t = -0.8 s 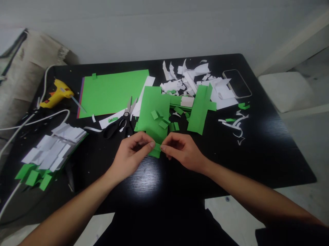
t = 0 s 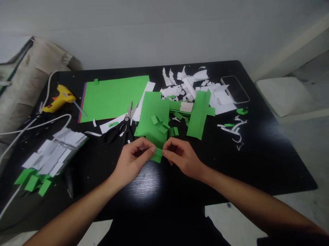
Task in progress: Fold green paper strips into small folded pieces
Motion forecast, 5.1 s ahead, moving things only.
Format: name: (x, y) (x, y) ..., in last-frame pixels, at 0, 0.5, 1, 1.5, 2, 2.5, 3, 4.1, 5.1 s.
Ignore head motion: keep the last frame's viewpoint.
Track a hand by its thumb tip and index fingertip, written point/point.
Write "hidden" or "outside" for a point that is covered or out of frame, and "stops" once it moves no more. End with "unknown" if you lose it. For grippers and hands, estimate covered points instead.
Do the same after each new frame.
small folded green paper piece: (157, 155) (153, 151) (156, 154) (159, 148) (159, 148) (135, 129) hidden hidden hidden
long green paper strip: (149, 109) (149, 109) (149, 109) (149, 109) (149, 109) (149, 109) (148, 111) (145, 116) (117, 117)
flat green paper rectangle: (158, 137) (158, 137) (158, 137) (158, 137) (158, 137) (158, 137) (156, 136) (152, 141) (131, 133)
left hand: (156, 148)/(155, 153) (152, 143)/(151, 151) (153, 146)/(152, 146) (156, 150)/(153, 145) (156, 151)/(158, 152) (132, 129)/(130, 126) (146, 137)/(147, 128) (144, 139)/(147, 136) (109, 137)/(110, 135)
right hand: (160, 153)/(166, 154) (158, 165)/(157, 156) (158, 158)/(157, 153) (157, 152)/(164, 143) (157, 152)/(160, 148) (170, 139)/(167, 138) (168, 139)/(164, 129) (165, 140)/(163, 134) (163, 149)/(157, 143)

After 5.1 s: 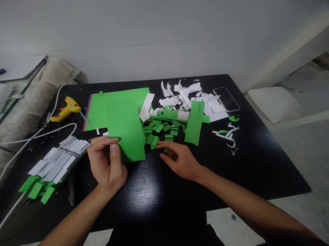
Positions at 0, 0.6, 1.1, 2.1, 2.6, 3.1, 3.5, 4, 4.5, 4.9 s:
long green paper strip: (121, 125) (161, 152) (155, 156) (156, 163) (159, 171) (146, 183) (144, 188) (147, 192) (147, 187) (147, 188)
flat green paper rectangle: (134, 139) (174, 150) (172, 152) (178, 139) stops
left hand: (114, 143)/(115, 141) (159, 168)/(155, 162) (156, 154)/(156, 162) (151, 169)/(153, 173) (159, 162)/(166, 150) (166, 169)/(162, 169) (163, 164)/(161, 168) (159, 156)/(158, 163) (159, 155)/(154, 165) (160, 156)/(154, 164)
right hand: (162, 155)/(156, 149) (172, 137)/(170, 136) (169, 138)/(168, 142) (163, 150)/(164, 147) (157, 162)/(162, 156) (168, 145)/(162, 144) (158, 158)/(160, 149) (158, 160)/(163, 151) (157, 164)/(159, 153) (158, 162)/(160, 152)

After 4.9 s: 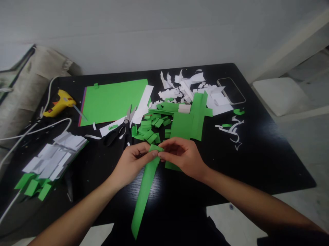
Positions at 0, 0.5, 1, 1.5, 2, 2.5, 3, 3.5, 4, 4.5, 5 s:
long green paper strip: (145, 187) (144, 190) (141, 189) (138, 190) (137, 190) (137, 189) (138, 189) (137, 189) (136, 190) (143, 191) (144, 187)
left hand: (160, 152)/(154, 160) (158, 152)/(154, 159) (157, 152)/(153, 159) (158, 155)/(155, 162) (158, 155)/(154, 161) (158, 155)/(155, 161) (159, 155)/(155, 162) (158, 155)/(155, 162) (156, 153)/(152, 159) (154, 147)/(150, 162) (156, 150)/(156, 160)
right hand: (158, 159)/(159, 148) (158, 160)/(159, 150) (159, 160)/(159, 151) (159, 162)/(159, 156) (158, 162)/(159, 155) (159, 162)/(159, 155) (158, 163)/(159, 156) (158, 163)/(159, 156) (159, 158)/(159, 155) (160, 156)/(163, 161) (160, 154)/(165, 159)

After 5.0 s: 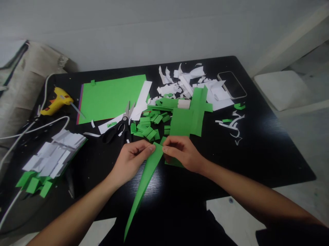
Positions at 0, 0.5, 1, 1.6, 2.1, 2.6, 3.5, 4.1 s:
long green paper strip: (144, 183) (157, 139) (160, 163) (166, 179) (167, 181) (173, 183) (178, 185) (177, 187)
left hand: (155, 146)/(155, 156) (148, 145)/(146, 152) (145, 146)/(141, 150) (158, 153)/(153, 161) (159, 154)/(155, 163) (157, 153)/(155, 147) (156, 156)/(159, 150) (156, 156)/(159, 150)
right hand: (159, 150)/(165, 155) (181, 119)/(183, 126) (168, 135)/(164, 134) (157, 152)/(162, 145) (157, 151)/(159, 146) (158, 151)/(158, 144) (157, 155)/(158, 147) (157, 156)/(158, 147)

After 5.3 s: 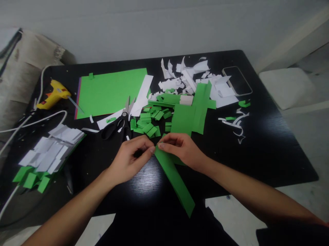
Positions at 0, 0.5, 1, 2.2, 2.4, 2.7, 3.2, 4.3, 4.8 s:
long green paper strip: (175, 179) (172, 174) (172, 179) (130, 142) (128, 134) (125, 134) (126, 135) (150, 142) (160, 154)
left hand: (153, 148)/(152, 155) (152, 145)/(151, 153) (157, 147)/(154, 154) (129, 134)/(128, 132) (128, 135)/(135, 125) (144, 140)/(138, 144) (148, 139)/(142, 151) (146, 134)/(141, 146) (157, 143)/(150, 153)
right hand: (156, 148)/(157, 146) (156, 145)/(156, 152) (150, 159)/(157, 163) (159, 150)/(162, 159) (163, 146)/(168, 154) (163, 135)/(157, 155) (157, 146)/(159, 154) (152, 159)/(156, 161) (153, 158)/(155, 159)

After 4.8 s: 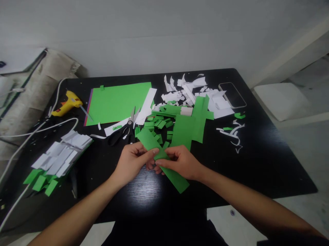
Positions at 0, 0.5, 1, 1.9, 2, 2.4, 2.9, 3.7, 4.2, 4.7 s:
long green paper strip: (163, 161) (158, 158) (150, 177) (155, 201) (155, 204) (156, 208) (156, 208) (157, 206) stops
left hand: (160, 150)/(153, 159) (145, 146)/(143, 141) (137, 176)/(142, 172) (136, 218)/(144, 212) (138, 220)/(145, 213) (138, 221)/(147, 217) (139, 220)/(147, 217) (137, 220)/(147, 216) (138, 220)/(147, 216) (141, 219)/(148, 215)
right hand: (156, 164)/(157, 166) (156, 169)/(160, 168) (161, 178)/(158, 172) (173, 213)/(166, 210) (171, 217)/(166, 212) (173, 219)/(166, 218) (172, 216)/(164, 217) (175, 218)/(165, 218) (173, 213)/(167, 213) (178, 211)/(172, 209)

